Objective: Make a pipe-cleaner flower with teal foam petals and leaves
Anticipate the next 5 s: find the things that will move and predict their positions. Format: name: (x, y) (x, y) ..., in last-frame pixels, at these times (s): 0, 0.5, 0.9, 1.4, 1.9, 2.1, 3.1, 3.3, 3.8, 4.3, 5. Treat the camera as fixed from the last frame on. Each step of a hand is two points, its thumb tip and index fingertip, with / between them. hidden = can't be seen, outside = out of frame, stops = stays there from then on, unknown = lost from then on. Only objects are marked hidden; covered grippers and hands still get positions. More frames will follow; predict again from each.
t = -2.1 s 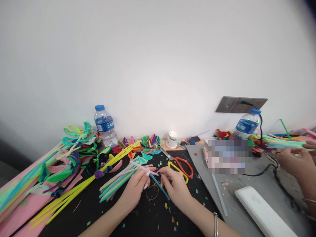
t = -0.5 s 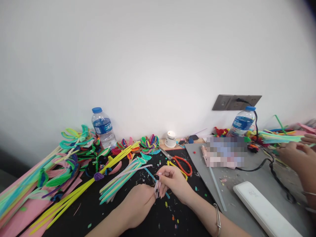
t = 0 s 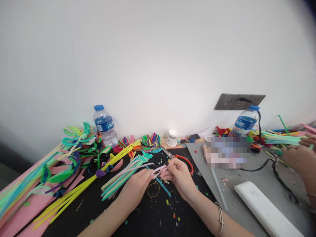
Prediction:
pale pink pipe-cleaner piece: (158, 172) (159, 172) (158, 171) (158, 171) (150, 167) (150, 168) (159, 179) (159, 181) (160, 190) (158, 190) (160, 183)
left hand: (153, 175)/(157, 179) (150, 174)/(152, 181) (150, 174)/(151, 184) (152, 171)/(155, 182) (150, 166)/(151, 177) (150, 166)/(150, 178) (157, 179)/(155, 188) (157, 180)/(153, 189) (159, 188)/(153, 197) (159, 187)/(157, 196) (157, 183)/(159, 194)
right hand: (167, 162)/(169, 166) (166, 163)/(171, 169) (167, 163)/(171, 167) (168, 165)/(167, 168) (164, 168)/(166, 174) (163, 173)/(163, 176) (159, 179)/(160, 178) (159, 183)/(159, 179) (158, 192)/(161, 189) (156, 188)/(161, 195) (158, 178)/(165, 186)

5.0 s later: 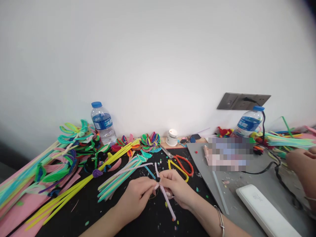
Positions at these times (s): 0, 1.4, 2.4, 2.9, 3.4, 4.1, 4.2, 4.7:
pale pink pipe-cleaner piece: (159, 185) (159, 185) (150, 172) (150, 172) (150, 171) (150, 179) (150, 181) (154, 185)
left hand: (156, 185)/(158, 196) (158, 183)/(157, 198) (154, 175)/(155, 175) (151, 172)/(153, 167) (146, 167)/(151, 167) (153, 173)/(149, 179) (155, 177)/(152, 180) (159, 181)/(156, 186)
right hand: (157, 180)/(164, 189) (160, 180)/(164, 189) (159, 183)/(154, 185) (159, 176)/(157, 183) (160, 171)/(164, 179) (161, 171)/(164, 179) (160, 171)/(164, 180) (162, 168)/(164, 175)

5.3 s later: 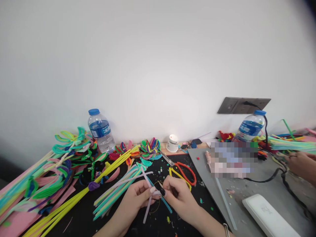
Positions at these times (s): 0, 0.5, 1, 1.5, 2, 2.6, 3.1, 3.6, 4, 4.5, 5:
pale pink pipe-cleaner piece: (153, 192) (155, 199) (144, 180) (145, 181) (153, 196) (157, 209) (155, 202) (155, 204) (158, 201) (155, 194) (149, 184)
left hand: (157, 188)/(155, 193) (158, 194)/(154, 199) (146, 177)/(146, 181) (146, 177)/(145, 186) (156, 192)/(151, 202) (162, 206)/(157, 210) (159, 197)/(156, 208) (159, 201)/(152, 208) (162, 198)/(154, 206) (157, 189)/(153, 199) (150, 180)/(151, 184)
right hand: (161, 190)/(168, 196) (167, 175)/(172, 185) (150, 213)/(148, 212) (164, 184)/(168, 195) (167, 174)/(164, 177) (155, 202)/(156, 202) (155, 198)/(155, 196) (154, 200)/(159, 198) (157, 192)/(162, 193) (175, 165)/(175, 171) (156, 190)/(157, 184)

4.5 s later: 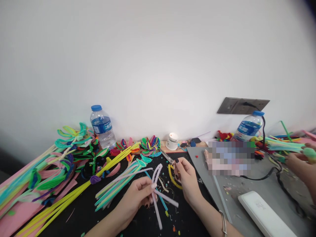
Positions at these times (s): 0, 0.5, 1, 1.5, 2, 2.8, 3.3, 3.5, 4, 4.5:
pale pink pipe-cleaner piece: (155, 188) (149, 179) (152, 180) (157, 193) (158, 188) (158, 187) (156, 185) (157, 184) (157, 180) (154, 179)
left hand: (157, 183)/(153, 192) (150, 175)/(151, 178) (153, 180)/(153, 185) (160, 201)/(158, 213) (160, 190)/(158, 204) (158, 188)/(157, 203) (152, 183)/(157, 174) (154, 185)/(160, 178) (153, 183)/(155, 175) (150, 181)/(153, 173)
right hand: (175, 161)/(174, 167) (156, 184)/(157, 179) (160, 176)/(161, 178) (155, 188)/(156, 191) (157, 180)/(163, 184) (159, 179)/(164, 182) (159, 178)/(162, 181) (158, 179)/(161, 181) (163, 171)/(165, 178) (162, 172)/(165, 177)

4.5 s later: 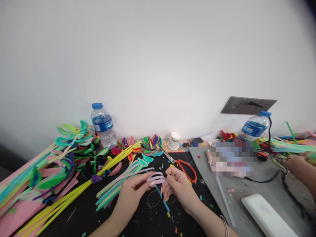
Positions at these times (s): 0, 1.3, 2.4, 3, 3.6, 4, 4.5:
pale pink pipe-cleaner piece: (157, 180) (158, 181) (155, 179) (160, 183) (160, 182) (157, 180) (150, 174)
left hand: (152, 181)/(155, 173) (157, 184)/(156, 196) (155, 182)/(155, 192) (158, 188)/(161, 186) (157, 187)/(155, 201) (155, 187)/(152, 201) (151, 179)/(149, 193)
right hand: (165, 173)/(167, 178) (160, 179)/(165, 186) (163, 176)/(166, 180) (160, 186)/(161, 192) (158, 185)/(161, 195) (166, 179)/(172, 191) (170, 171)/(170, 177)

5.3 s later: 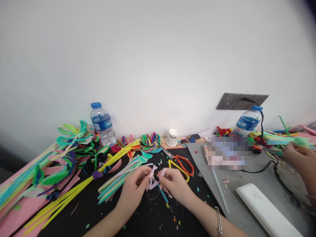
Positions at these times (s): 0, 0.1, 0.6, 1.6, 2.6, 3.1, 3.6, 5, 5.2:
pale pink pipe-cleaner piece: (153, 180) (154, 180) (156, 182) (157, 183) (158, 179) (157, 173) (154, 174) (152, 185) (153, 188)
left hand: (151, 174)/(152, 171) (152, 174)/(153, 174) (156, 178)/(156, 181) (157, 179)/(158, 185) (158, 180)/(160, 172) (154, 177)/(156, 166) (152, 175)/(154, 168) (155, 180)/(156, 192) (156, 183)/(158, 196)
right hand: (156, 176)/(158, 182) (158, 173)/(159, 181) (157, 173)/(158, 176) (160, 172)/(160, 175) (162, 167)/(164, 171) (163, 167)/(163, 170) (160, 169)/(160, 171) (162, 174)/(159, 175) (160, 179)/(160, 182)

